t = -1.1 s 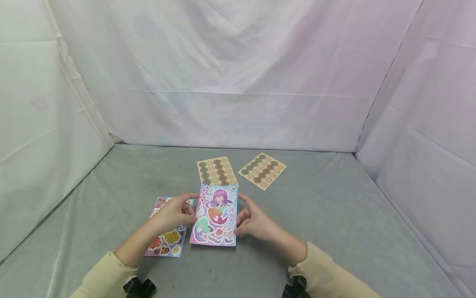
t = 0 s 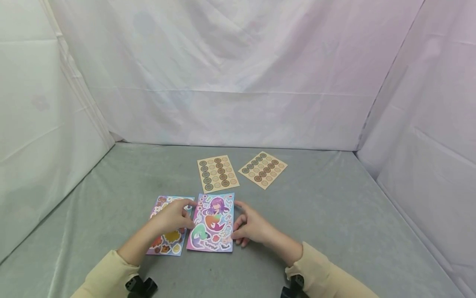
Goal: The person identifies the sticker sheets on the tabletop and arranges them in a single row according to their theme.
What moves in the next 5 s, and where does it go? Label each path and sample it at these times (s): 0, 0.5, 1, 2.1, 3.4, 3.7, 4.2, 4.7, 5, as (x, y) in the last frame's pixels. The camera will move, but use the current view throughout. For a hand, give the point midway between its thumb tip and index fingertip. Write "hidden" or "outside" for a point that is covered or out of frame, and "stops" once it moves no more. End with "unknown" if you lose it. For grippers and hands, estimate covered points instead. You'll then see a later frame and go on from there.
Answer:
left hand: (197, 218) (196, 221) (195, 222) (196, 221) (197, 212) (196, 207) (196, 203) (196, 196) (196, 190)
right hand: (232, 220) (232, 221) (232, 223) (230, 225) (232, 220) (234, 216) (235, 212) (237, 207) (239, 205)

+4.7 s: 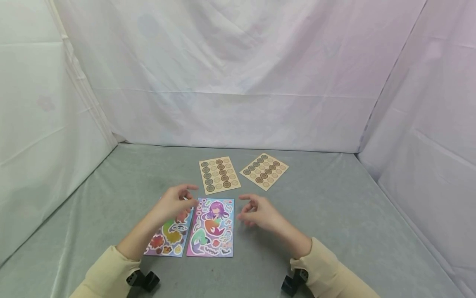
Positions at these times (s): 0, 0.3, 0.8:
left hand: (198, 197) (197, 191) (199, 181)
right hand: (239, 208) (241, 206) (244, 197)

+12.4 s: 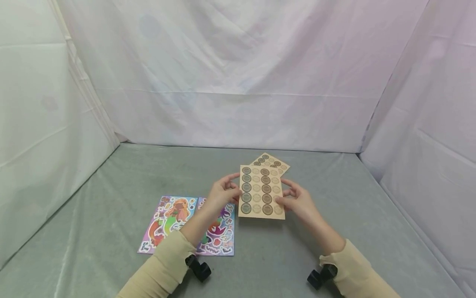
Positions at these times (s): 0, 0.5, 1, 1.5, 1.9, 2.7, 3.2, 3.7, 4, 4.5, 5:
tan sheet of round stickers: (261, 192) (266, 198) (271, 204) (273, 209) (275, 211) (276, 218) (277, 222) stops
left hand: (241, 183) (247, 189) (252, 195) (254, 198) (255, 202) (257, 209) (257, 214) (257, 217) stops
right hand: (280, 190) (287, 193) (292, 199) (293, 202) (294, 203) (294, 209) (293, 214) (293, 216) stops

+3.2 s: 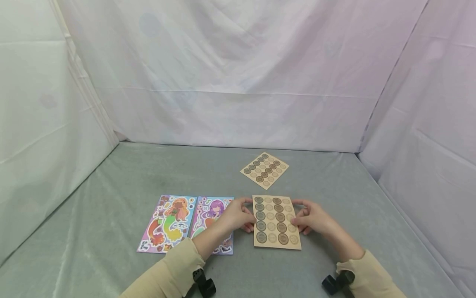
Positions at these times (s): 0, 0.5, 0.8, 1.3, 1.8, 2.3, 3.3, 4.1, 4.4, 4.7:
left hand: (256, 213) (256, 216) (256, 217) (256, 218) (255, 218) (256, 218) (258, 217) (259, 206) (260, 200) (259, 193)
right hand: (293, 213) (292, 216) (292, 216) (292, 217) (292, 217) (291, 217) (291, 214) (292, 205) (292, 198) (292, 193)

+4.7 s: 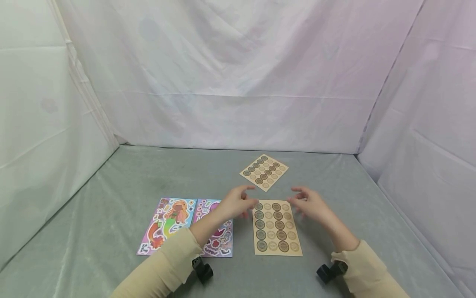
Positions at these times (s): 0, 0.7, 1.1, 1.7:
left hand: (258, 195) (250, 180) (248, 173) (248, 167)
right hand: (291, 195) (293, 183) (292, 177) (290, 174)

